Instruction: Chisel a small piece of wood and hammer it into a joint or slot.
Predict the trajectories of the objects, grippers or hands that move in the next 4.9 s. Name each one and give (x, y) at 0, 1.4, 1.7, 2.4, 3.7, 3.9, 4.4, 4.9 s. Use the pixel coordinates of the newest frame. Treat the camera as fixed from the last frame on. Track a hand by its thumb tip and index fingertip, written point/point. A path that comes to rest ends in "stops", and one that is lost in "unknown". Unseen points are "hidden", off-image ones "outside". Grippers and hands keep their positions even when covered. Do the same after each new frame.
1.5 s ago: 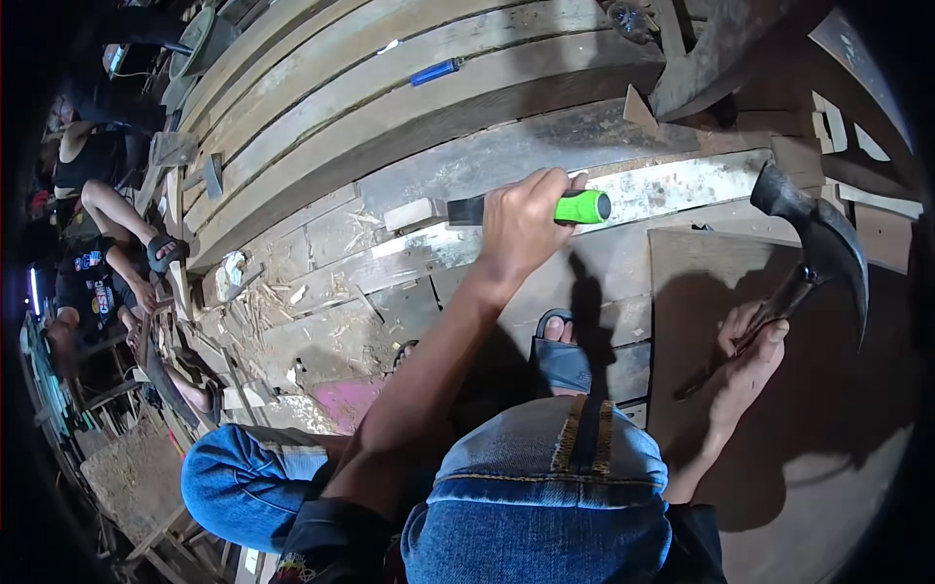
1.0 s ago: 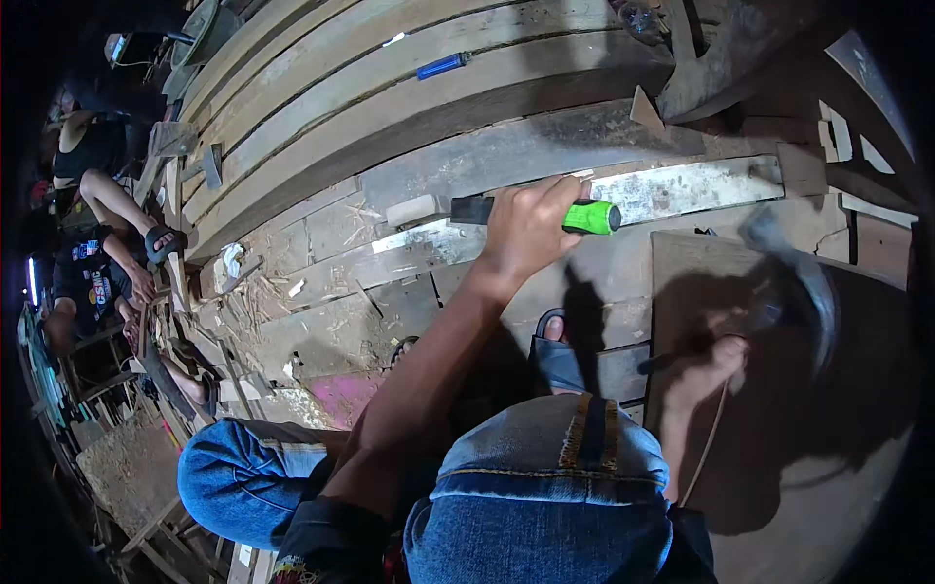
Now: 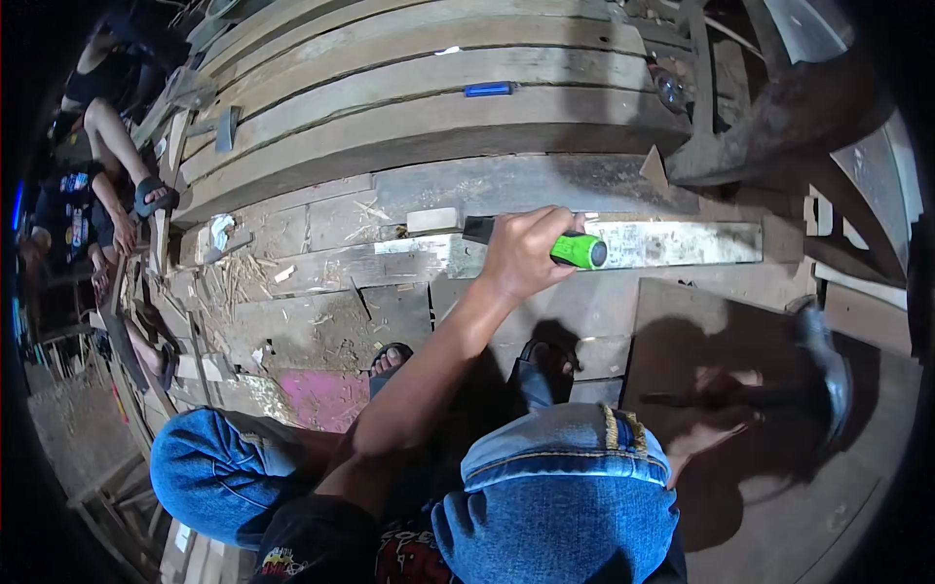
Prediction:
chisel with green handle: (538, 241) (588, 216) (594, 177) outside (478, 204) (482, 206) (474, 205) (482, 202)
claw hammer: (782, 394) (773, 287) (822, 273) hidden (859, 227) hidden hidden hidden
left hand: (585, 227)/(563, 233) (624, 217)/(612, 201) (637, 222)/(607, 214) outside/(246, 23) (547, 162)/(515, 194) (553, 159)/(522, 186) (538, 166)/(510, 186) (540, 171)/(512, 181)
right hand: (742, 393)/(716, 381) (760, 325)/(719, 337) (805, 320)/(769, 321) unknown

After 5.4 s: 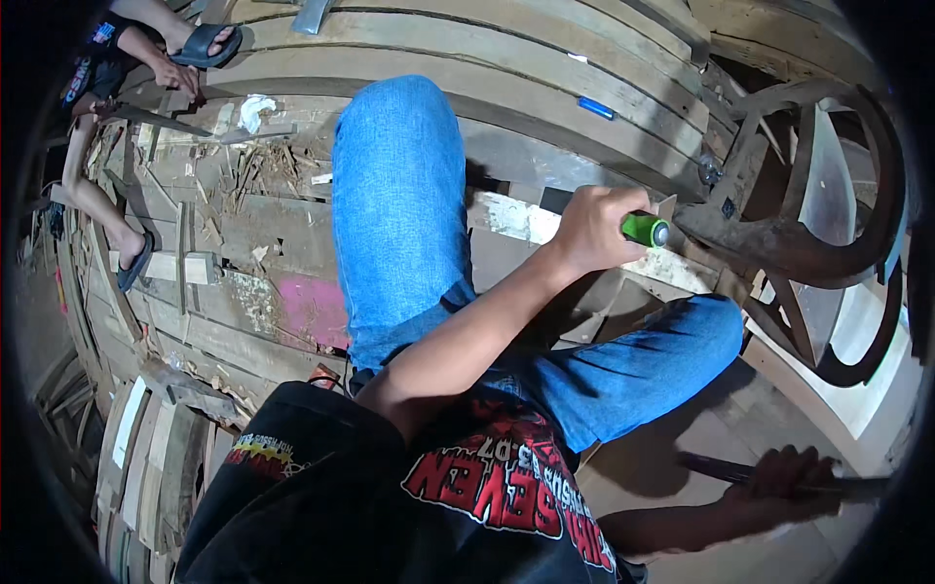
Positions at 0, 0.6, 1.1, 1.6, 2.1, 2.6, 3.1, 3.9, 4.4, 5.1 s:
chisel with green handle: (611, 219) (635, 321) (586, 306) (491, 177) (476, 178) (475, 176) (472, 180) (498, 212) (602, 263) (587, 219)
claw hammer: (825, 486) (833, 465) (737, 225) (568, 254) (570, 265) (571, 265) (573, 265) (569, 267) (583, 283) (600, 303)
small narrow piece of wood: hidden hidden hidden hidden hidden hidden (662, 231) (640, 239) stops
left hand: (646, 224)/(637, 217) (673, 346)/(667, 334) (617, 301)/(602, 302) (506, 195)/(506, 172) (509, 201)/(499, 186) (510, 195)/(500, 182) (510, 194)/(500, 179) (545, 188)/(524, 205) (635, 293)/(625, 282) (616, 211)/(601, 219)
right hand: (823, 490)/(809, 445) (837, 468)/(822, 442) (738, 254)/(719, 255) (573, 255)/(559, 280) (559, 259)/(562, 268) (540, 217)/(555, 182) (598, 205)/(602, 190) (546, 266)/(566, 252) (560, 281)/(568, 273) (589, 303)/(578, 317)

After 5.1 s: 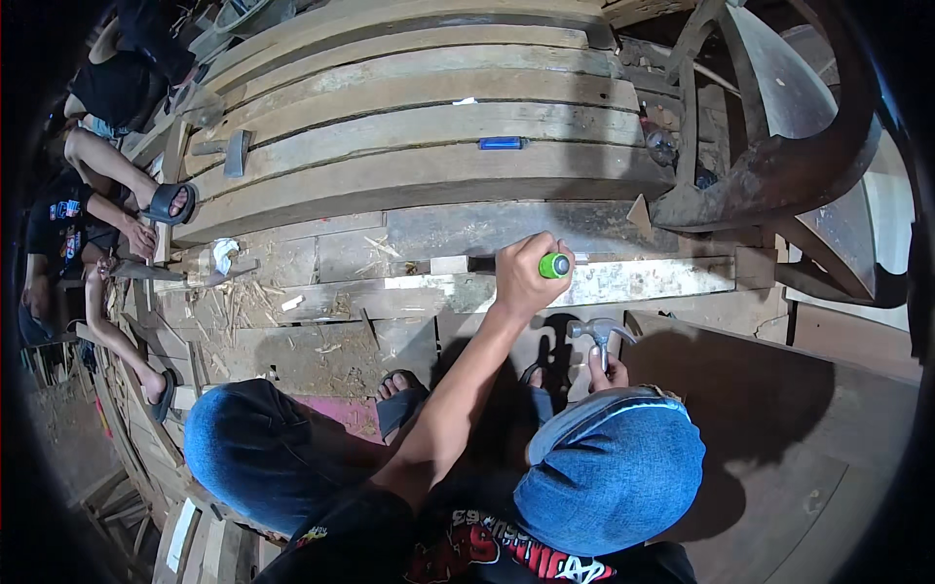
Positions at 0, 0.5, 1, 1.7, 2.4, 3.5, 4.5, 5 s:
chisel with green handle: (532, 266) (524, 265) (529, 263) (521, 270) (534, 269) (390, 265) (534, 282) (522, 266)
claw hammer: (602, 347) (617, 330) (615, 302) (721, 308) (622, 307) (704, 306) (896, 360) hidden
left hand: (562, 243)/(547, 258) (564, 247)/(544, 257) (556, 249)/(540, 261) (556, 271)/(550, 262) (560, 273)/(556, 265) (406, 193)/(395, 244) (601, 252)/(562, 284) (591, 229)/(557, 261)
right hand: (592, 351)/(588, 370) (626, 332)/(610, 348) (610, 315)/(614, 297) (720, 322)/(692, 323) (650, 323)/(638, 319) (721, 311)/(675, 324) unknown

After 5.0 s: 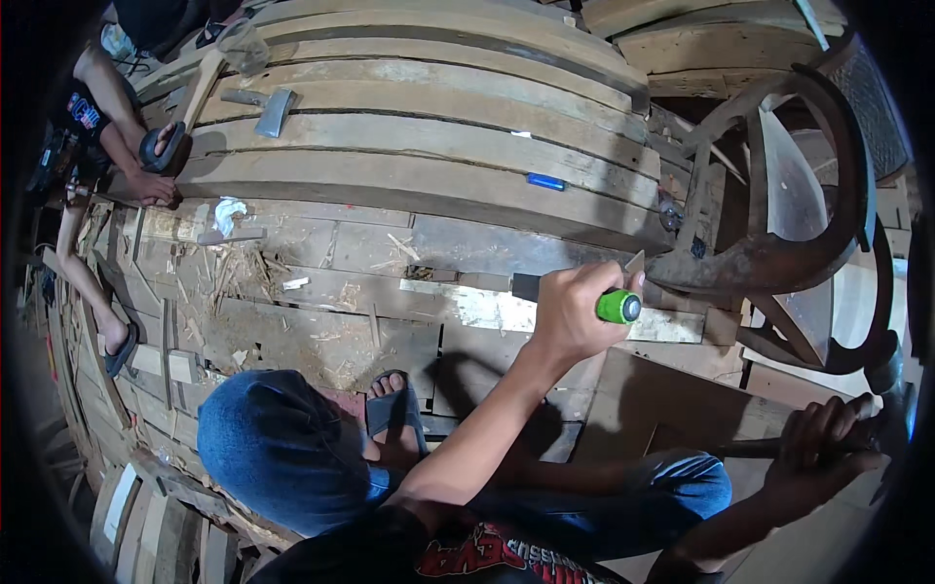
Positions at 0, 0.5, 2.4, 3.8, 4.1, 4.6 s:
claw hammer: (847, 435) (811, 378) (835, 452) (820, 448) (686, 362) (673, 367)
left hand: (641, 280)/(611, 300) (632, 278)/(603, 297) (620, 298)/(608, 292) (616, 311)/(609, 296) (610, 306)/(602, 298) (607, 315)/(596, 299)
right hand: (873, 458)/(848, 404) (843, 381)/(798, 379) (855, 447)/(832, 410) (794, 448)/(801, 420) (729, 399)/(708, 385) (670, 406)/(684, 394)

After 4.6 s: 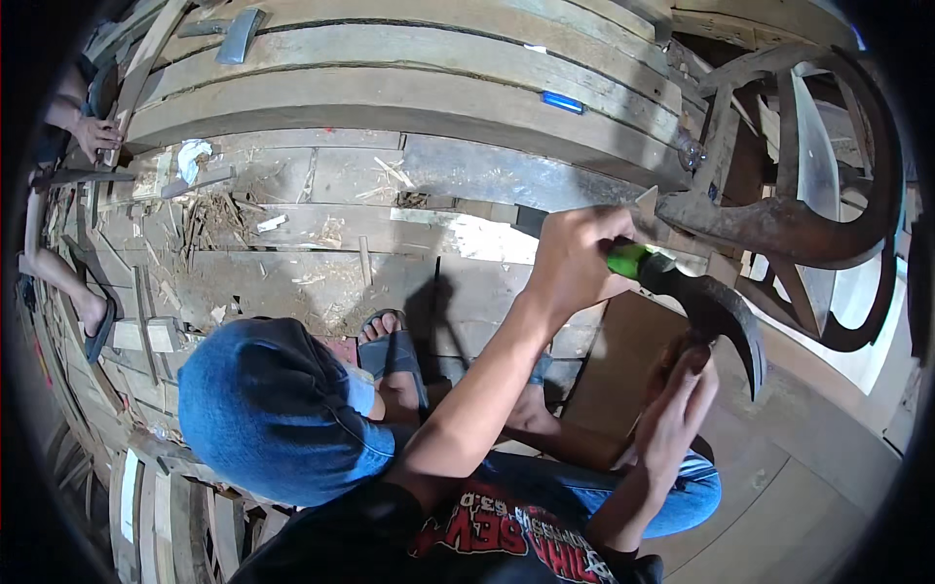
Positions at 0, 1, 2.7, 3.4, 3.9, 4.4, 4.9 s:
chisel with green handle: (587, 245) (594, 247) (570, 252) (585, 249) (570, 246) stops
claw hammer: (701, 328) (723, 343) (706, 344) (695, 339) (658, 316) (631, 290) (640, 296)
left hand: (634, 262)/(626, 244) (627, 231)/(597, 247) (606, 239)/(578, 248) (616, 229)/(594, 242) (602, 238)/(581, 241) (602, 231)/(582, 237) (598, 231)/(577, 239)
right hand: (699, 373)/(709, 358) (746, 381)/(706, 370) (700, 370)/(691, 360) (668, 359)/(694, 335) (653, 336)/(665, 326) (622, 302)/(620, 319) (628, 322)/(620, 312)

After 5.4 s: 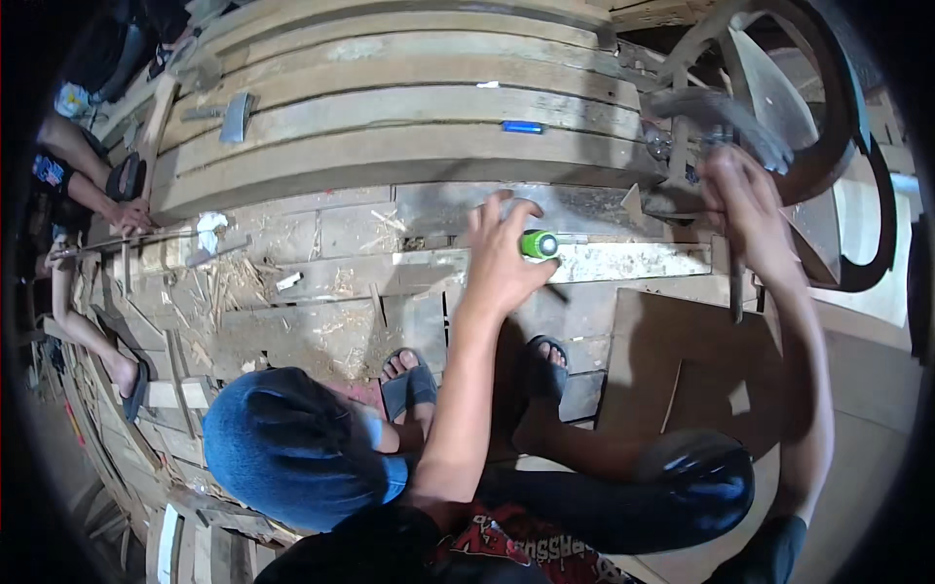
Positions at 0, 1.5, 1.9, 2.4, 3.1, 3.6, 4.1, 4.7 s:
chisel with green handle: (532, 245) (489, 262) (507, 250) (533, 233) (559, 232) (566, 290) (586, 311) (539, 294)
claw hammer: (725, 168) (584, 272) stops
small narrow piece of wood: hidden hidden hidden (543, 242) (543, 242) (530, 255) (538, 250) (512, 245)
left hand: (546, 261)/(536, 218) (461, 205)/(457, 233) (467, 200)/(481, 217) (466, 196)/(469, 217) (471, 203)/(446, 224) (471, 249)/(462, 251) (472, 246)/(459, 250) (472, 243)/(454, 252)
right hand: (715, 153)/(701, 179) (635, 150)/(627, 147) (502, 217)/(510, 219) (529, 220)/(555, 217) (575, 246)/(579, 245) (562, 313)/(572, 313) (587, 349)/(588, 345) (555, 320)/(558, 311)

